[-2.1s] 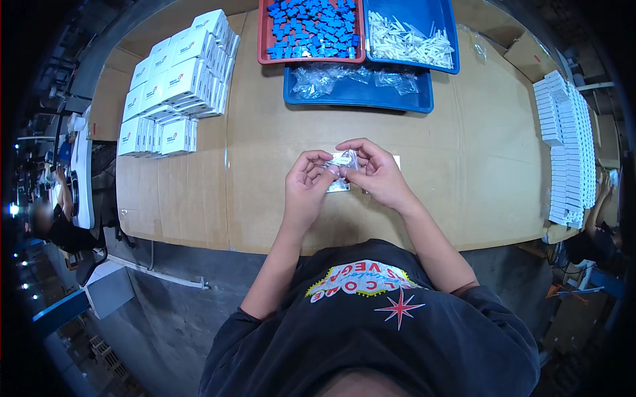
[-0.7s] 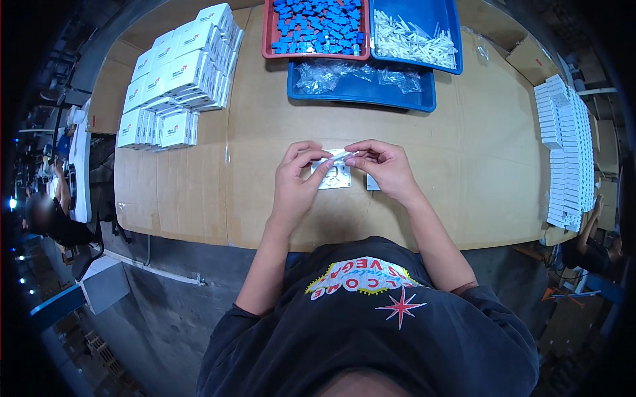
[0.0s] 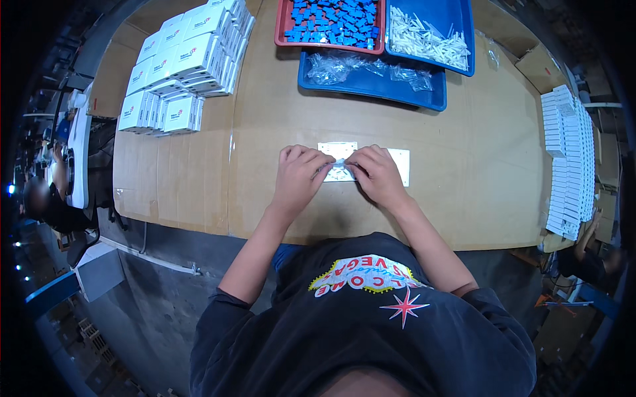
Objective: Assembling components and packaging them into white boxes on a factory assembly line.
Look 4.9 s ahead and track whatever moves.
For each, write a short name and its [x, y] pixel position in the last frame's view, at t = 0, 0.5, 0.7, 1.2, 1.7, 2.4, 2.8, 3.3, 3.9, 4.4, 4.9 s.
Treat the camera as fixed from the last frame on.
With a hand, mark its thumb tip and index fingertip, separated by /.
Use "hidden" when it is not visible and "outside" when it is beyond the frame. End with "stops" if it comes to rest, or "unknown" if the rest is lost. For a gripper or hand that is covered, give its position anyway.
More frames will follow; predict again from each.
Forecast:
small blue connector: hidden hidden hidden hidden hidden outside [448, 9] [440, 57] [384, 102] [331, 156] [329, 154]
left hand: [330, 168]/[330, 162] [327, 175]/[329, 166] [328, 184]/[327, 171] [331, 186]/[329, 172] [334, 186]/[322, 149] [335, 187]/[323, 153] [333, 186]/[323, 151] [336, 188]/[321, 155] [337, 188]/[321, 152] [338, 186]/[318, 148] [338, 187]/[319, 147]
right hand: [352, 167]/[351, 163] [352, 167]/[352, 164] [355, 170]/[355, 167] [361, 161]/[357, 158] [378, 24]/[368, 17] outside [455, 20]/[467, 14] [455, 65]/[451, 47] [397, 112]/[370, 96] [337, 162]/[334, 150] [336, 162]/[332, 151]

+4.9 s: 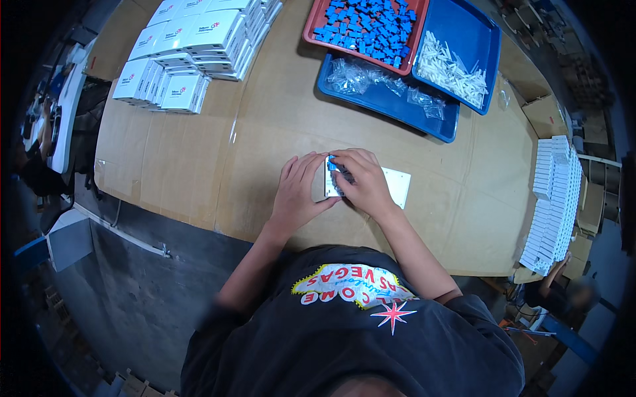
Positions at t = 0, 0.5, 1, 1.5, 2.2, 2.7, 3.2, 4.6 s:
small clear bag of parts: [340, 177] [340, 177] [340, 177] [336, 175] [325, 181] [353, 193] stops
white plastic box base: [335, 180] [335, 180] [338, 170] [334, 172] [324, 179] [353, 191] [356, 194] [357, 195]
white box lid with logo: [396, 187] [396, 187] [391, 187] [390, 180] [455, 161] [414, 170] [381, 170] [367, 181]
small blue connector: [333, 164] [332, 164] [336, 151] [337, 158] [344, 190] [371, 205] stops
left hand: [335, 198]/[325, 156] [333, 198]/[326, 158] [339, 199]/[328, 157] [337, 193]/[316, 148] [301, 162]/[342, 160] [329, 168]/[373, 178] [331, 168]/[376, 182] [344, 168]/[376, 175]
right hand: [338, 174]/[337, 162] [341, 178]/[338, 161] [389, 211]/[390, 186] [403, 174]/[407, 163] [478, 166]/[460, 133] [438, 159]/[413, 133] [384, 173]/[368, 156] [367, 178]/[350, 169]

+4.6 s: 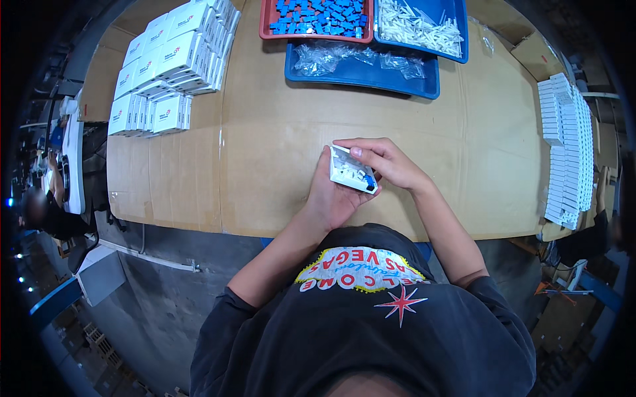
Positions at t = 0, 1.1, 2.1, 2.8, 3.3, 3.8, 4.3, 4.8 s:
white plastic box base: [351, 172] [348, 174] [358, 143] [362, 146] [365, 149] [367, 158] stops
white box lid with logo: [348, 153] [348, 159] [359, 161] [345, 147] [366, 161] [369, 169] stops
left hand: [328, 147]/[363, 147] [323, 142]/[362, 143] [356, 160]/[357, 134] [328, 143]/[330, 121] [361, 171]/[360, 139] [361, 177]/[359, 148] [360, 177]/[358, 148] [354, 180]/[351, 152]
right hand: [351, 151]/[335, 147] [348, 163]/[335, 145] [373, 149]/[365, 132] [366, 170]/[366, 142] [371, 169]/[376, 135] [376, 177]/[378, 148] stops

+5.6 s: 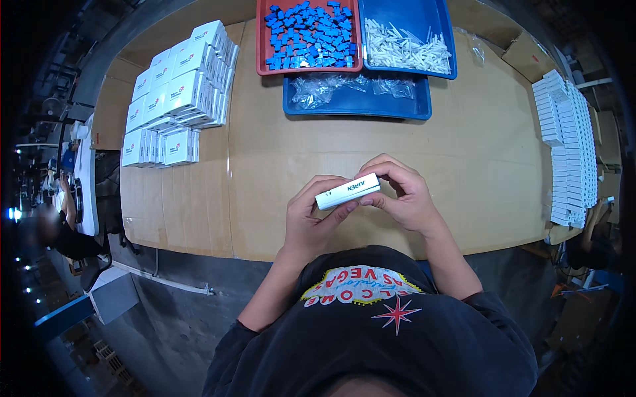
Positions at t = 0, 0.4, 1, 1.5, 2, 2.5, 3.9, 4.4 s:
white plastic box base: [347, 190] [348, 190] [352, 174] [343, 184] [366, 169] [407, 150] [560, 101] [556, 99]
white box lid with logo: [350, 198] [350, 198] [353, 193] [353, 180] [353, 168] [401, 146] [558, 102] [554, 100]
left hand: [354, 204]/[349, 185] [353, 204]/[348, 189] [345, 194]/[339, 177] [326, 182]/[336, 173] [364, 215]/[344, 169] [344, 209]/[337, 186] stops
right hand: [361, 201]/[360, 179] [360, 201]/[361, 181] [368, 196]/[365, 170] [370, 185]/[363, 154] [351, 195]/[370, 147] [397, 175]/[421, 135] [550, 93]/[567, 107] [546, 94]/[559, 104]

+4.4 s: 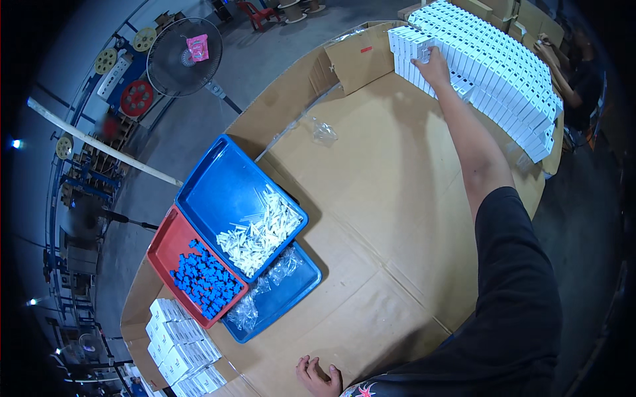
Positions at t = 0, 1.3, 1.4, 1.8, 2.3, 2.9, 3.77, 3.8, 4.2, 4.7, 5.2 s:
white plastic box with logo: [161, 308] [161, 308] [161, 308] [161, 308] [162, 300] [155, 294] [285, 394] [292, 395] [320, 396] outside [306, 389]
left hand: [332, 366]/[316, 358] [331, 361]/[318, 358] [331, 361]/[318, 359] [334, 359]/[321, 354] [338, 360]/[325, 354] [339, 361]/[328, 355] [284, 377]/[292, 358] [283, 382]/[294, 361] [311, 387]/[320, 363] [303, 387]/[320, 367] [298, 377]/[315, 358]
right hand: [414, 61]/[431, 49] [310, 303]/[310, 297] [260, 307]/[263, 300] [162, 297]/[170, 292] [163, 296]/[175, 287] [157, 288]/[163, 285] [290, 370]/[274, 363] [298, 374]/[282, 367] [322, 392]/[301, 377] outside/[301, 383] outside/[293, 374]

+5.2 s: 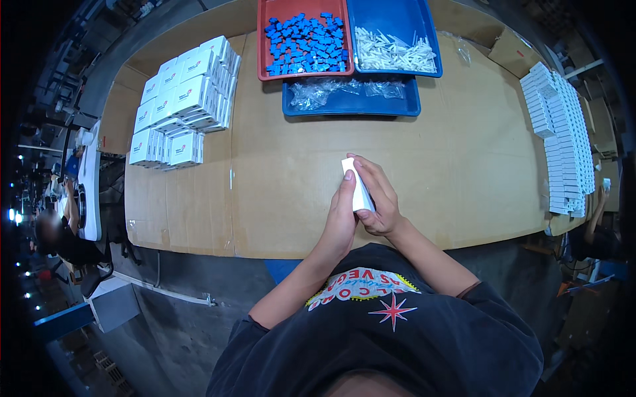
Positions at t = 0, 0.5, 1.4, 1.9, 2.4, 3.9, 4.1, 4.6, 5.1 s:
white plastic box with logo: [357, 186] [352, 180] [338, 176] [337, 176] [337, 178] [333, 188] [332, 190] [334, 174] [350, 186]
left hand: [345, 173]/[364, 171] [343, 168]/[361, 170] [337, 167]/[331, 149] [338, 171]/[329, 146] [335, 173]/[331, 151] [328, 198]/[327, 160] [328, 200]/[327, 162] [340, 196]/[317, 147] [325, 168]/[354, 162]
right hand: [355, 215]/[356, 161] [359, 205]/[353, 160] [348, 188]/[345, 162] [346, 192]/[340, 165] [348, 192]/[342, 167] [340, 190]/[331, 170] [341, 191]/[331, 172] [349, 176]/[335, 165] [345, 215]/[339, 164]

